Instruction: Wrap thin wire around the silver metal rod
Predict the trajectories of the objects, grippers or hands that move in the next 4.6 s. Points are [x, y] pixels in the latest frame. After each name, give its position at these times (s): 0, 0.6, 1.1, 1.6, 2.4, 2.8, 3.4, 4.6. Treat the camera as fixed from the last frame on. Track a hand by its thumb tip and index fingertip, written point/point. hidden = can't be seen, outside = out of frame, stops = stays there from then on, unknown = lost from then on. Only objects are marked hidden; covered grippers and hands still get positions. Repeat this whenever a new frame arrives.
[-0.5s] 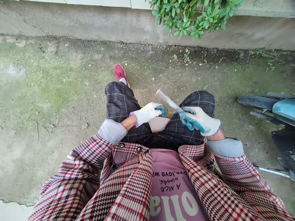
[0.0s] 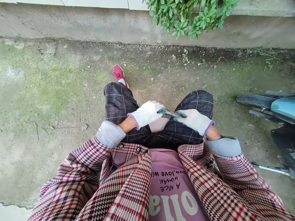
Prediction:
silver metal rod: [169, 114] [161, 125] [175, 91] [164, 116] [169, 107] [163, 117] [174, 98] [181, 95]
thin wire: [167, 114] [160, 123] [172, 93] [163, 116] [168, 107] [162, 117] [172, 100] [177, 96]
left hand: [162, 112]/[162, 112] [158, 107]/[160, 108] [161, 107]/[165, 107] [158, 108]/[158, 110] unknown
right hand: [177, 118]/[177, 119] [174, 132]/[171, 130] [177, 102]/[175, 102] [171, 121]/[176, 122] [179, 116]/[178, 119] [172, 122]/[172, 122] [177, 107]/[182, 110] [182, 105]/[181, 107]

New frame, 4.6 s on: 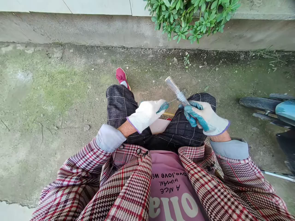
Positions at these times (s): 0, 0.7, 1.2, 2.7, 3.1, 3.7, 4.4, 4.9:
silver metal rod: [181, 97] [177, 98] [176, 112] [162, 128] [177, 101] [159, 134] [177, 109] [173, 109]
thin wire: [177, 98] [176, 100] [175, 113] [162, 125] [175, 102] [160, 131] [175, 110] [170, 108]
left hand: [163, 108]/[164, 108] [171, 117]/[169, 122] [170, 117]/[167, 119] [159, 110]/[161, 111] [161, 113]/[167, 111] [161, 108]/[162, 110] [162, 111]/[165, 112] [163, 112]/[165, 112]
right hand: [182, 107]/[181, 110] [182, 109]/[186, 115] [183, 119]/[182, 124] [174, 128]/[168, 124] [181, 110]/[184, 112] [172, 132]/[166, 126] [183, 121]/[177, 120] [179, 115]/[180, 117]

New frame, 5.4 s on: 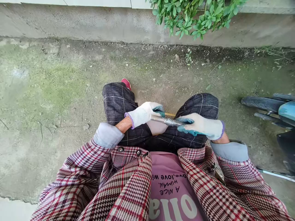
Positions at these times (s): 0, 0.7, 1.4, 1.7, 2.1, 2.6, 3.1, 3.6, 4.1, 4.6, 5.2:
silver metal rod: [169, 122] [163, 126] [178, 117] [172, 115] [180, 105] [173, 116] [169, 126] [178, 103] [171, 119] [171, 120] [174, 107]
thin wire: [168, 121] [160, 125] [177, 117] [169, 114] [179, 106] [170, 115] [169, 125] [177, 104] [169, 118] [170, 119] [172, 108]
left hand: [165, 115]/[161, 116] [160, 113]/[158, 118] [163, 114]/[164, 115] [163, 115]/[163, 117] [167, 117]/[170, 119] [163, 117]/[163, 118] [163, 113]/[163, 115] [166, 115]/[167, 117] [163, 116]/[162, 118] [161, 114]/[162, 116] [165, 117]/[166, 118]
right hand: [179, 130]/[177, 128] [170, 130]/[167, 129] [183, 126]/[179, 125] [179, 121]/[179, 121] [182, 118]/[181, 118] [179, 121]/[179, 121] [179, 135]/[175, 130] [181, 114]/[181, 115] [177, 125]/[175, 125] [178, 131]/[176, 128] [179, 117]/[179, 117]

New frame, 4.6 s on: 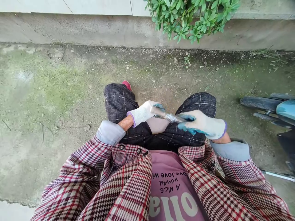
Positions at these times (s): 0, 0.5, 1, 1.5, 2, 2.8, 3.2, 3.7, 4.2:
silver metal rod: [170, 117] [173, 106] [165, 123] [173, 104] [165, 123] [162, 128] [174, 105] [163, 126] [173, 105]
thin wire: [169, 117] [171, 106] [165, 123] [172, 104] [164, 122] [162, 127] [172, 105] [162, 125] [172, 105]
right hand: [177, 127]/[175, 125] [178, 115]/[178, 115] [175, 131]/[172, 128] [178, 114]/[179, 114] [174, 128]/[173, 128] [173, 133]/[169, 128] [177, 115]/[179, 115] [173, 131]/[171, 130] [177, 115]/[178, 116]

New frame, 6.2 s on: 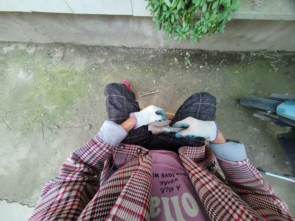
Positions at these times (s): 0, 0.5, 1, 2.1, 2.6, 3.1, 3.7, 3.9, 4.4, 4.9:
silver metal rod: hidden [181, 102] [170, 123] [175, 117] [169, 123] [175, 114] [183, 107] [182, 107] [178, 116] [175, 113]
thin wire: [165, 128] [179, 103] [168, 123] [172, 117] [168, 122] [173, 114] [182, 108] [181, 107] [177, 116] [174, 114]
left hand: [162, 118]/[164, 119] [164, 116]/[166, 119] [164, 121]/[163, 122] [167, 120]/[164, 123] [164, 118]/[163, 119] [168, 119]/[165, 122] [157, 103]/[160, 98] [169, 115]/[174, 106] [168, 115]/[166, 118] [168, 121]/[167, 124]

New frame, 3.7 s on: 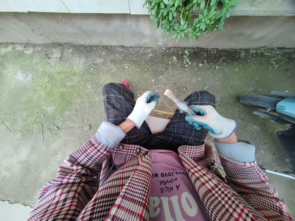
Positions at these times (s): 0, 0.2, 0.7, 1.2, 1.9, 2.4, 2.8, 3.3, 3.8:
silver metal rod: [182, 106] [181, 106] [177, 115] [175, 112] [178, 107] [177, 114] [177, 118] [187, 101] [173, 122]
thin wire: [181, 107] [180, 106] [176, 115] [174, 113] [177, 108] [169, 128] [175, 118] [185, 104] [171, 122]
left hand: [156, 102]/[159, 97] [168, 114]/[173, 105] [167, 114]/[165, 117] [167, 121]/[166, 124] [169, 120]/[170, 122] [160, 119]/[161, 122] [166, 122]/[164, 124] [171, 124]/[170, 126] [165, 126]/[165, 125]
right hand: [185, 117]/[186, 118] [183, 117]/[185, 117] [183, 128]/[179, 124] [184, 118]/[183, 118] [180, 118]/[183, 118] unknown

